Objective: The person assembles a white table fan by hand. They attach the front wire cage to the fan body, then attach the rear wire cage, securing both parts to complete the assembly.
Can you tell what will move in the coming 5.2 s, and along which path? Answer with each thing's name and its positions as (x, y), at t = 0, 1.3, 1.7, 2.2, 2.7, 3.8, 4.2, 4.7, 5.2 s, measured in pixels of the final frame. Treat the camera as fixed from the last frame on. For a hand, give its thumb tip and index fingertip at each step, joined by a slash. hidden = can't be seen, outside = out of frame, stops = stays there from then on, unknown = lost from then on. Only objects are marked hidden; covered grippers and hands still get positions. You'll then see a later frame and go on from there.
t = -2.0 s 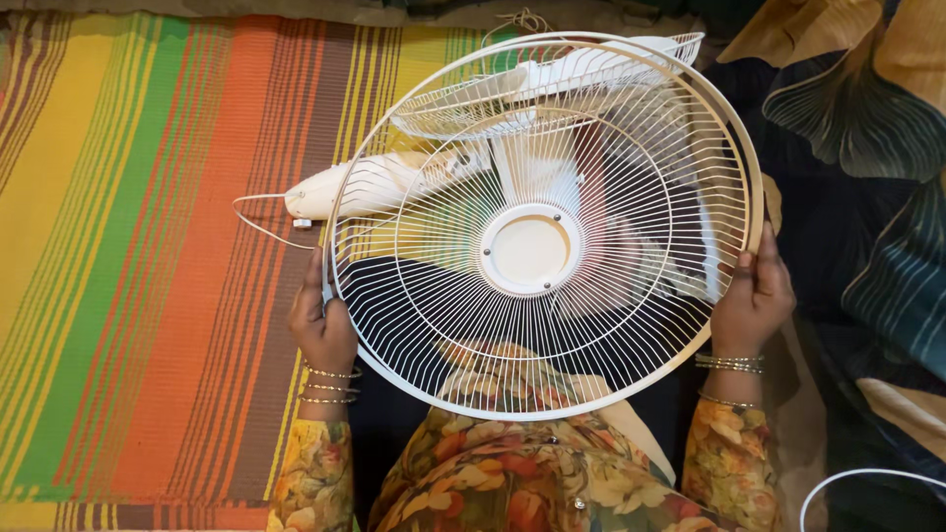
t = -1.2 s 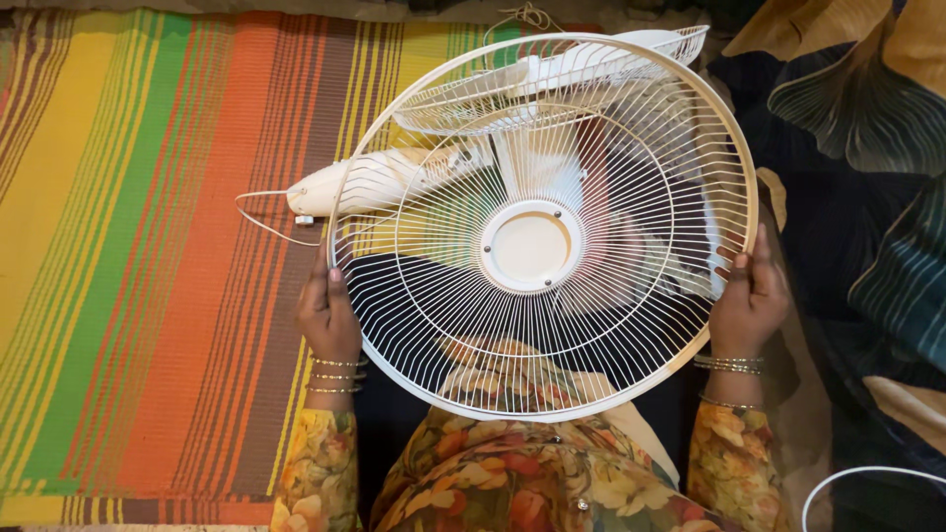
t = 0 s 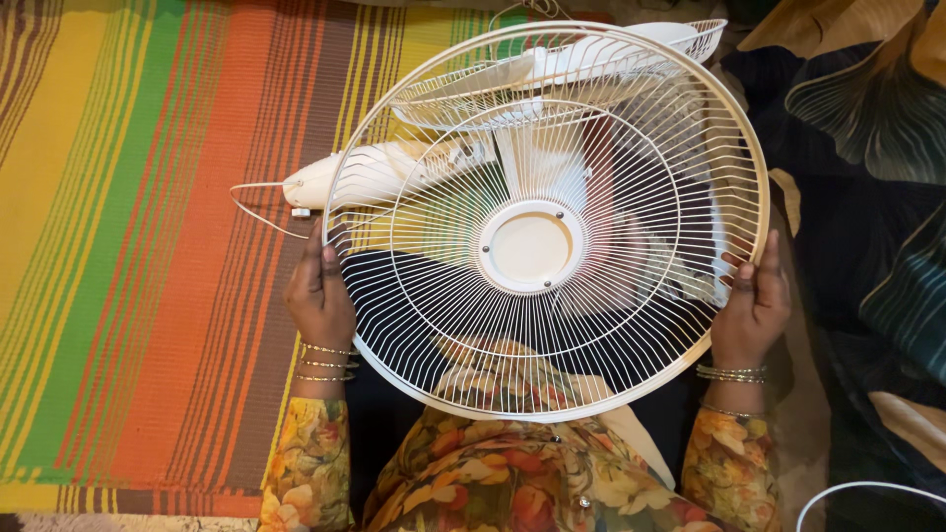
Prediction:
white wire fan cage with plastic rim: (532, 244) (531, 247) (536, 241) (544, 225) (530, 204) (495, 223) (492, 229) (492, 237) (490, 254)
left hand: (331, 247)/(320, 217) (327, 260)/(316, 231) (343, 263)/(328, 231) (364, 266)/(342, 233) (434, 359)/(388, 320) (313, 113)/(322, 135) (314, 111)/(307, 136) (320, 146)/(295, 167) (311, 188)/(293, 203)
right hand: (744, 262)/(771, 231) (742, 265)/(765, 235) (734, 283)/(755, 258) (710, 305)/(726, 287) (728, 150)/(732, 122) (700, 159)/(712, 134) (702, 174)/(710, 133) (692, 175)/(701, 141) (690, 217)/(697, 193)

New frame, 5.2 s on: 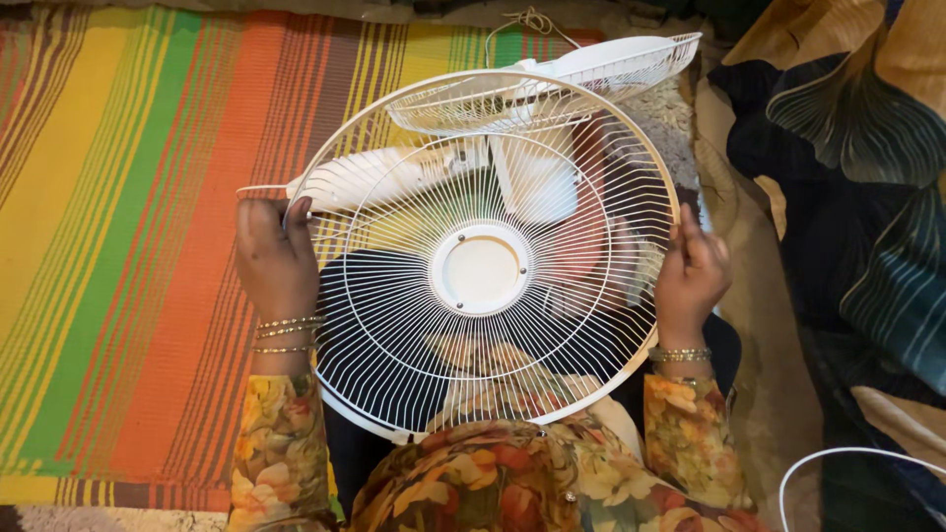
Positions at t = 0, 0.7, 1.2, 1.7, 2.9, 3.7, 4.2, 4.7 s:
white wire fan cage with plastic rim: (480, 266) (452, 250) (530, 210) (516, 218) (514, 228) (507, 229) (490, 243) (469, 267)
left hand: (305, 200)/(287, 215) (247, 223)/(236, 249) (368, 273)/(355, 290) (360, 294)/(354, 313) (357, 303)/(349, 319) (393, 84)/(377, 60) (431, 48)/(400, 57) (340, 125)/(318, 141)
right hand: (675, 232)/(682, 208) (636, 301)/(652, 280) (751, 168)/(759, 146) (725, 159)/(734, 136) (692, 160)/(725, 174) (695, 157)/(715, 171) (666, 152)/(696, 173) (644, 165)/(674, 181)

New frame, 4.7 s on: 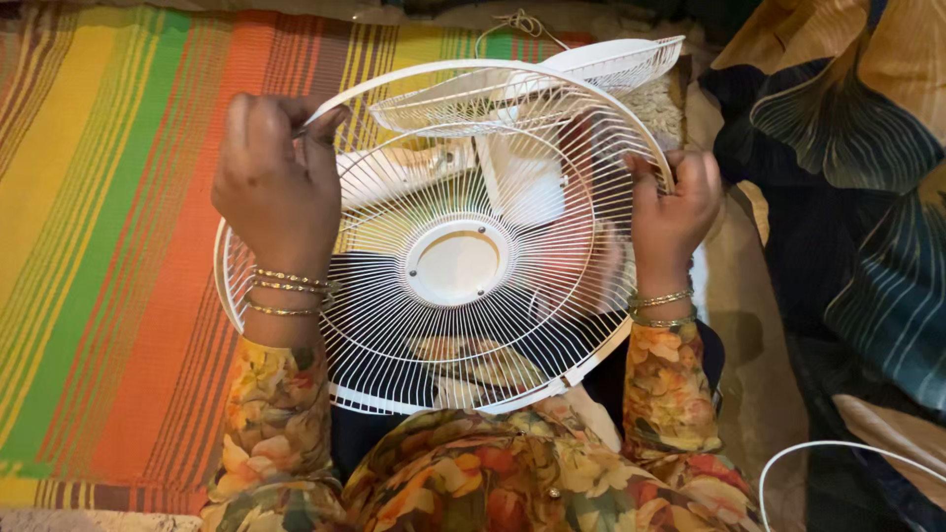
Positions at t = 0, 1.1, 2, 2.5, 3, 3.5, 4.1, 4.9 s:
white wire fan cage with plastic rim: (457, 259) (432, 264) (440, 261) (447, 255) (449, 259) (449, 256) (445, 261) (438, 262)
left hand: (326, 113)/(304, 129) (266, 146)/(244, 161) (273, 165)/(260, 178) (277, 171)/(265, 183) (277, 177)/(270, 184) (277, 169)/(268, 173) (256, 195)/(258, 198) (252, 195)/(252, 203)
right hand: (633, 159)/(662, 175) (607, 169)/(613, 184) (596, 196)/(592, 189) (609, 205)/(602, 205) (619, 200)/(625, 225) (628, 192)/(608, 210) (635, 201)/(614, 217) (610, 196)/(592, 209)

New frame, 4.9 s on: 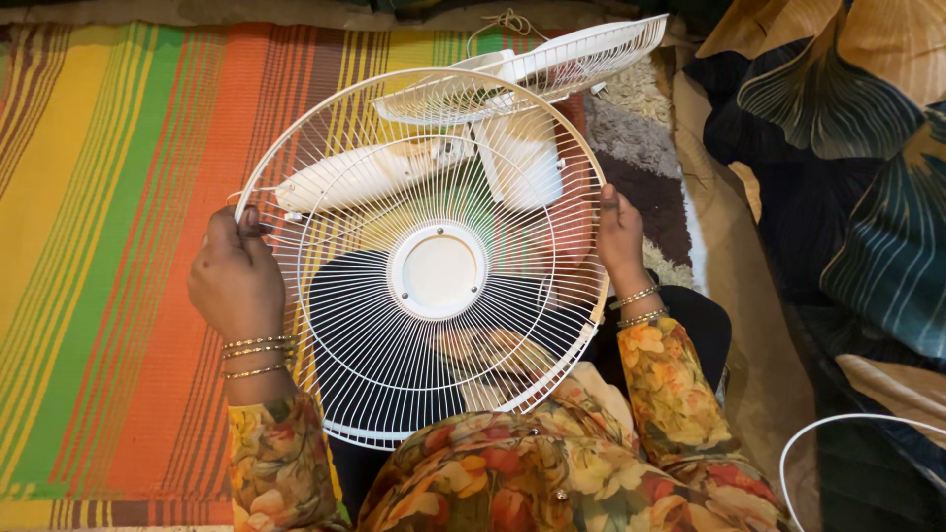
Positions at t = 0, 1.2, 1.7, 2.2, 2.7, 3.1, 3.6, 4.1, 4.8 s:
white wire fan cage with plastic rim: (438, 267) (433, 254) (473, 199) (485, 153) (504, 171) (524, 177) (540, 190) (544, 203) (544, 211)
left hand: (245, 214)/(246, 222) (203, 235)/(215, 234) (246, 220)/(252, 215) (320, 231)/(306, 219) (394, 259)/(375, 251) (412, 237)/(394, 236) (394, 226)/(387, 218) (356, 147)/(355, 132) (362, 154)/(354, 129)
right hand: (606, 189)/(589, 202) (607, 283)/(606, 274) (673, 212)/(685, 223) (725, 83)/(746, 66) (709, 88)/(719, 87) (682, 120)/(707, 124) (735, 142)/(743, 143) (747, 164)/(753, 139) (758, 170)/(765, 151)

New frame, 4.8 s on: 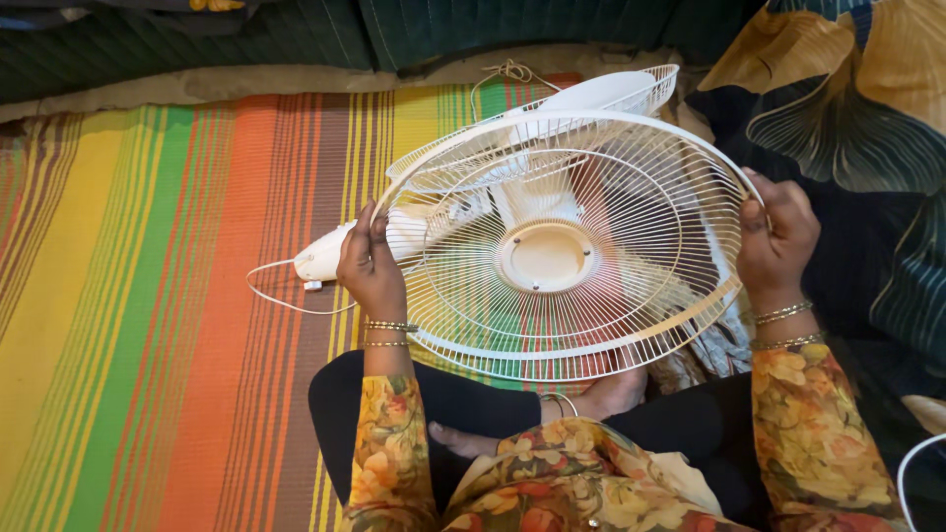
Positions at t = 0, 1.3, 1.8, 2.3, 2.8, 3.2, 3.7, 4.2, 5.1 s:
white wire fan cage with plastic rim: (547, 256) (550, 252) (538, 241) (534, 235) (545, 226) (543, 225) (548, 231) (548, 229) (539, 232)
left hand: (378, 223)/(370, 203) (377, 235)/(373, 220) (376, 247)/(377, 244) (365, 260)/(372, 252) (389, 273)/(404, 279) (386, 271)/(401, 269) (376, 259)/(395, 243) (377, 258)/(395, 251) (386, 267)/(408, 263)
right hand: (742, 198)/(746, 180) (741, 206)/(757, 193) (711, 231)/(718, 233) (749, 238)/(724, 229) (739, 178)/(738, 181) (737, 186)/(738, 192) (742, 182)/(741, 181) (742, 185)/(743, 185) (712, 223)/(718, 237)

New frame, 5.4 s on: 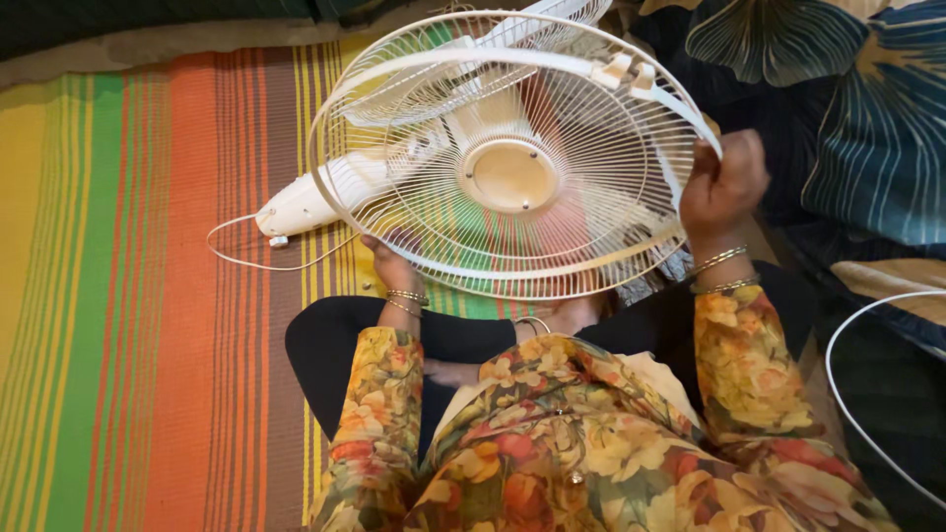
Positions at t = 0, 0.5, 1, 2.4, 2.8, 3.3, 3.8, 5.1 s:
white wire fan cage with plastic rim: (508, 173) (540, 193) (562, 249) (527, 167) (529, 204) (529, 231) (530, 249) (541, 254)
left hand: (361, 238)/(395, 229) (360, 229)/(381, 213) (377, 240)/(398, 234) (281, 107)/(303, 124) (340, 169)/(359, 174) (314, 197)/(339, 202) (316, 205)/(339, 192) (330, 204)/(356, 196)
right hand: (700, 136)/(709, 150) (792, 191)/(737, 157) (693, 189)/(668, 203) (723, 64)/(726, 31) (684, 85)/(670, 90) (723, 79)/(703, 88) (727, 97)/(701, 107) (749, 114)/(719, 140)

